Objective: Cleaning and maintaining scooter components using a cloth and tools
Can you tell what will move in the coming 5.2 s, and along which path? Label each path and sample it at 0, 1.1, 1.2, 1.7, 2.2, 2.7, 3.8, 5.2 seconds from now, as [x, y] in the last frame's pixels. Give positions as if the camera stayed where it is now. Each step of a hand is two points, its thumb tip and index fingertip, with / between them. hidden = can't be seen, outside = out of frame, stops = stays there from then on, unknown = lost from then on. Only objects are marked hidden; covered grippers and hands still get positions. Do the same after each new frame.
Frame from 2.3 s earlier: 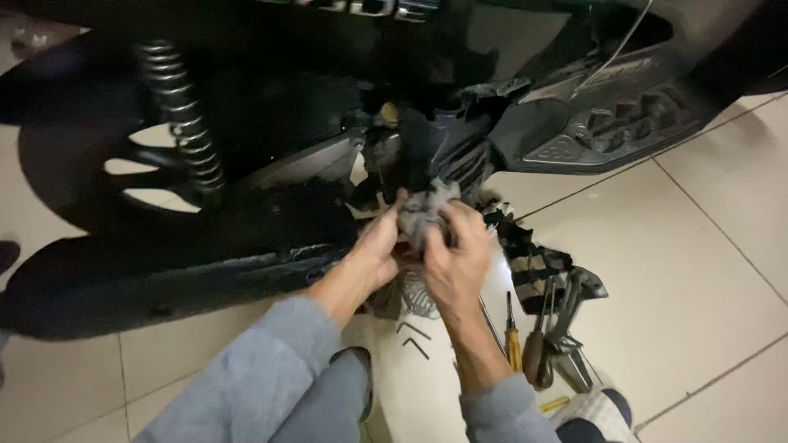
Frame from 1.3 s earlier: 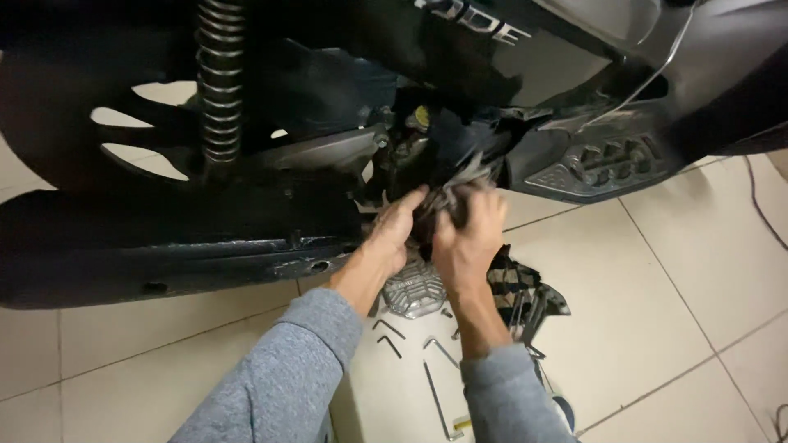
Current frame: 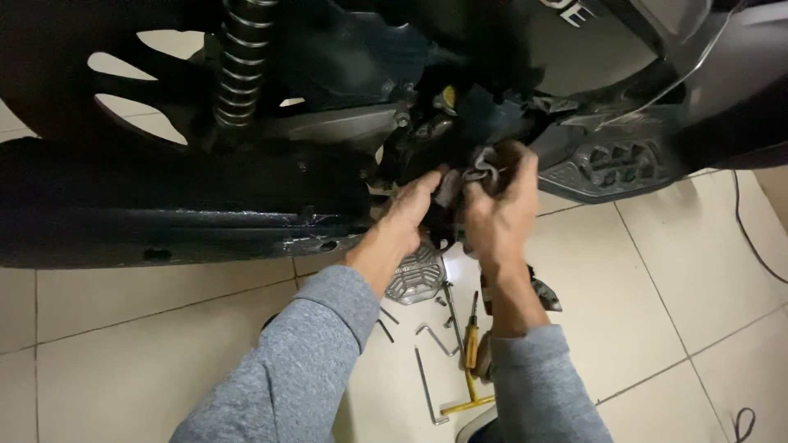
grey cleaning cloth: [473, 178] [457, 217] [446, 236] [448, 228] [444, 218] [449, 215] [464, 228] [459, 229]
yellow-handled screwdriver: [472, 335] [472, 335] [472, 335] [472, 335] [472, 335] [472, 335] [472, 335] [502, 304]
black louvred plastic cover: [483, 145] [485, 156] [486, 158] [485, 161] [488, 163] [487, 162] [486, 191] [484, 168]
left hand: [446, 165]/[445, 178] [457, 165]/[452, 181] [462, 175]/[454, 185] [465, 181]/[459, 187] [462, 184]/[450, 186] [483, 173]/[458, 184] [465, 192]/[462, 198] [465, 195]/[454, 196]
right hand: [471, 179]/[493, 149] [465, 198]/[487, 188] [453, 195]/[475, 190] [456, 223]/[468, 205] [454, 231]/[455, 188] [467, 232]/[470, 197] [484, 250]/[494, 215] [501, 326]/[508, 298]

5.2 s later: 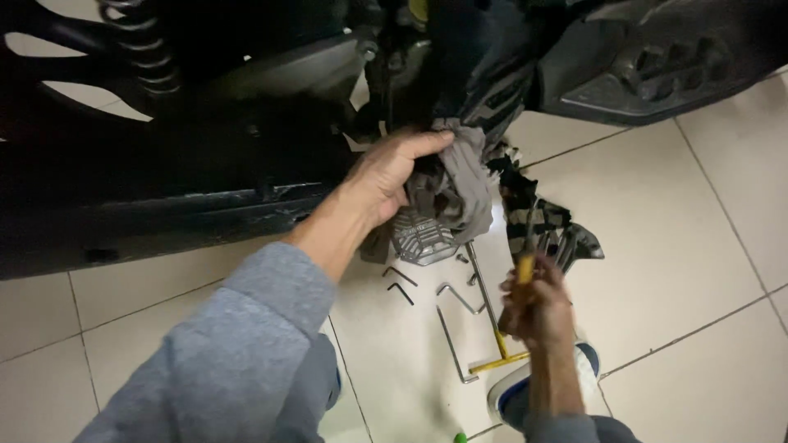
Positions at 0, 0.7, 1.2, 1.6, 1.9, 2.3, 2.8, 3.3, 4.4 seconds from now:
grey cleaning cloth: [458, 182] [465, 189] [452, 182] [455, 187] [458, 185] [455, 190] [455, 188] [445, 192] [440, 197]
yellow-handled screwdriver: [526, 261] [507, 232] [474, 204] [503, 226] [490, 226] [498, 213] [488, 196] [484, 198] hidden
left hand: [458, 138]/[450, 140] [462, 142]/[461, 148] [439, 107]/[436, 128] [448, 121]/[434, 133] [452, 116]/[441, 130] [460, 118]/[446, 131] [443, 132]/[425, 134] [464, 134]/[446, 137] [485, 126]/[457, 135]
right hand: [526, 287]/[534, 253] [514, 266]/[515, 214] [479, 228]/[478, 189] [499, 233]/[502, 209] [494, 243]/[495, 207] [498, 238]/[498, 192] [498, 199]/[488, 172] [502, 216]/[478, 145] [426, 166]/[485, 131]

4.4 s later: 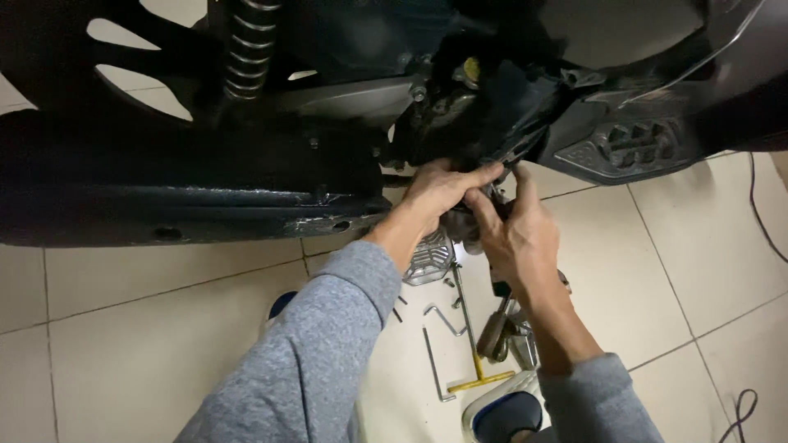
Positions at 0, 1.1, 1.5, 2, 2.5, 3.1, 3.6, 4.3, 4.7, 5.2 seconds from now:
grey cleaning cloth: [468, 219] [498, 244] [477, 216] [445, 224] [443, 229] [446, 229] [444, 228] stops
yellow-handled screwdriver: hidden hidden hidden [519, 257] [508, 248] [509, 243] [499, 224] [505, 232] [508, 236] [512, 261]
left hand: [520, 167]/[481, 171] [485, 185]/[456, 161] [503, 174]/[466, 160] [487, 159]/[465, 158] [481, 167]/[466, 165] [490, 167]/[466, 162] [489, 171]/[468, 166] [489, 168]/[470, 162] [489, 164]/[468, 164] [483, 168]/[467, 168]
right hand: [466, 192]/[511, 171] [494, 220]/[492, 215] [497, 201]/[499, 185] [497, 209]/[496, 192] [487, 202]/[476, 199] [493, 196]/[487, 179] [493, 202]/[493, 179] [496, 193]/[488, 180] [495, 199]/[491, 180] [500, 214]/[490, 196]

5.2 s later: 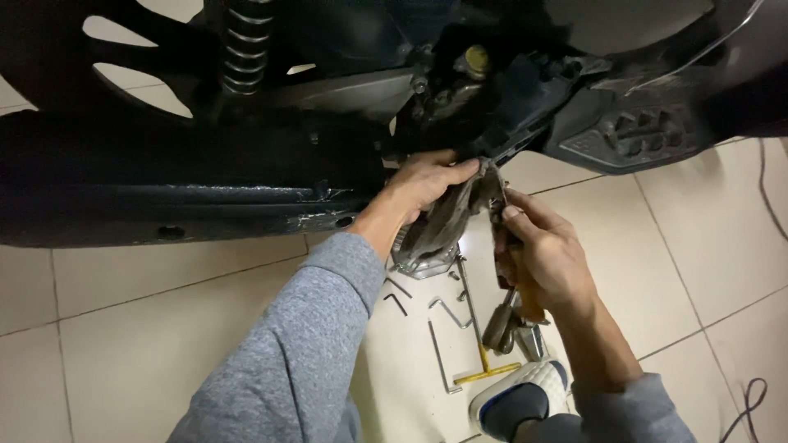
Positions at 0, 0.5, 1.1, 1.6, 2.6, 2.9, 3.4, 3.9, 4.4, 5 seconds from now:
yellow-handled screwdriver: [518, 256] [515, 239] hidden hidden [502, 251] [505, 246] [508, 238] [501, 233] [512, 242] [496, 259]
black louvred plastic cover: [515, 123] [514, 123] [511, 120] [512, 122] [509, 131] [511, 126] [508, 124] [518, 124] [517, 127] [515, 141]
left hand: [487, 161]/[471, 161] [490, 160]/[470, 155] [491, 162]/[471, 154] [488, 161]/[474, 159] [493, 176]/[461, 152] [492, 167]/[466, 152] [484, 155]/[456, 145] [501, 159]/[465, 150] [503, 161]/[462, 152] [495, 184]/[462, 153]
right hand: [505, 208]/[494, 190] [489, 200]/[486, 182] [490, 185]/[486, 172] [484, 186]/[482, 175] [483, 203]/[467, 201] [489, 188]/[498, 179] [477, 179]/[475, 173] [491, 180]/[490, 174] [486, 181]/[476, 181] [485, 216]/[482, 202]

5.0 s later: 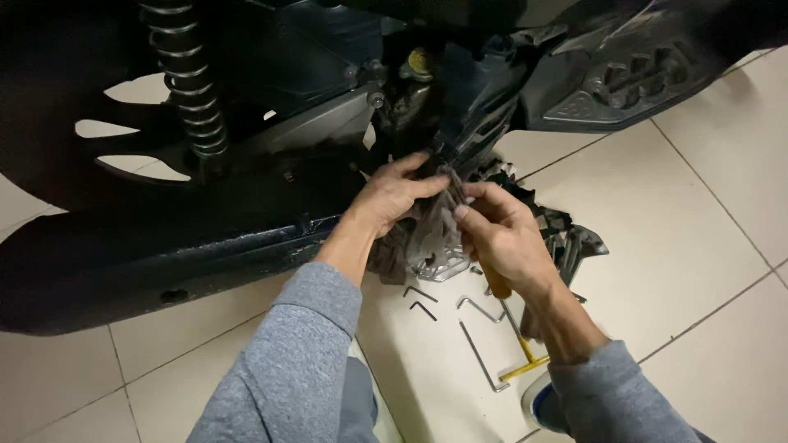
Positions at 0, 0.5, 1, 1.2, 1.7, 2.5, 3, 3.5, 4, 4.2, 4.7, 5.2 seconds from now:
grey cleaning cloth: [433, 228] [426, 259] [420, 261] [424, 257] [432, 256] [448, 200] [451, 195] [452, 207] [433, 184] stops
yellow-handled screwdriver: [483, 251] [468, 297] [442, 323] [436, 312] [479, 291] [504, 240] [504, 235] [493, 243] [482, 188] [474, 177] [476, 179] [486, 172]
black louvred plastic cover: [475, 129] [467, 150] [466, 148] [466, 146] [471, 160] [459, 154] [441, 151] [443, 164] [445, 133] [445, 125] [443, 126] [457, 122]
left hand: [461, 177]/[431, 152] [445, 169]/[426, 162] [440, 182]/[426, 176] [435, 182]/[422, 180] [434, 182]/[432, 184] [411, 175]/[441, 185] [397, 165]/[422, 163] [396, 172]/[430, 181] [387, 167]/[427, 172] [392, 169]/[430, 194] [404, 180]/[422, 189] [428, 190]/[428, 164]
right hand: [460, 211]/[456, 197] [452, 257]/[456, 261] [425, 287]/[437, 297] [421, 279]/[432, 285] [448, 267]/[452, 260] [443, 222]/[459, 195] [460, 224]/[464, 188] [448, 230]/[457, 215] [443, 171]/[438, 143] [447, 158]/[442, 140] [450, 170]/[449, 148] [428, 158]/[458, 159]

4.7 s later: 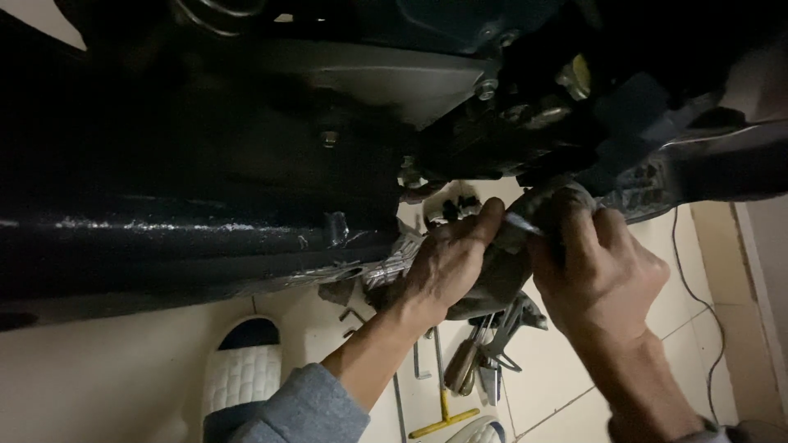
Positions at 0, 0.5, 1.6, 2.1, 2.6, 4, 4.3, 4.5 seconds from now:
grey cleaning cloth: [517, 234] [521, 236] [537, 236] [535, 236] [529, 239] [523, 258] [489, 277] [494, 275]
yellow-handled screwdriver: [585, 255] [618, 258] hidden hidden hidden [578, 284] [534, 322] [542, 320]
black louvred plastic cover: [591, 175] [593, 174] [600, 193] [589, 182] [584, 184] [561, 206] [530, 214] [534, 216]
left hand: [491, 215]/[501, 235] [505, 238]/[510, 202] [507, 210]/[513, 252] [517, 223]/[521, 229] [508, 231]/[501, 228] [483, 210]/[494, 215] [445, 243]/[466, 214] [463, 218]/[472, 212]
right hand: [542, 225]/[563, 200] [527, 198]/[575, 221] [560, 232]/[559, 213] [543, 231]/[555, 214] [541, 244]/[552, 221] [568, 258]/[574, 244] [514, 308]/[515, 278] [515, 291]/[514, 270]

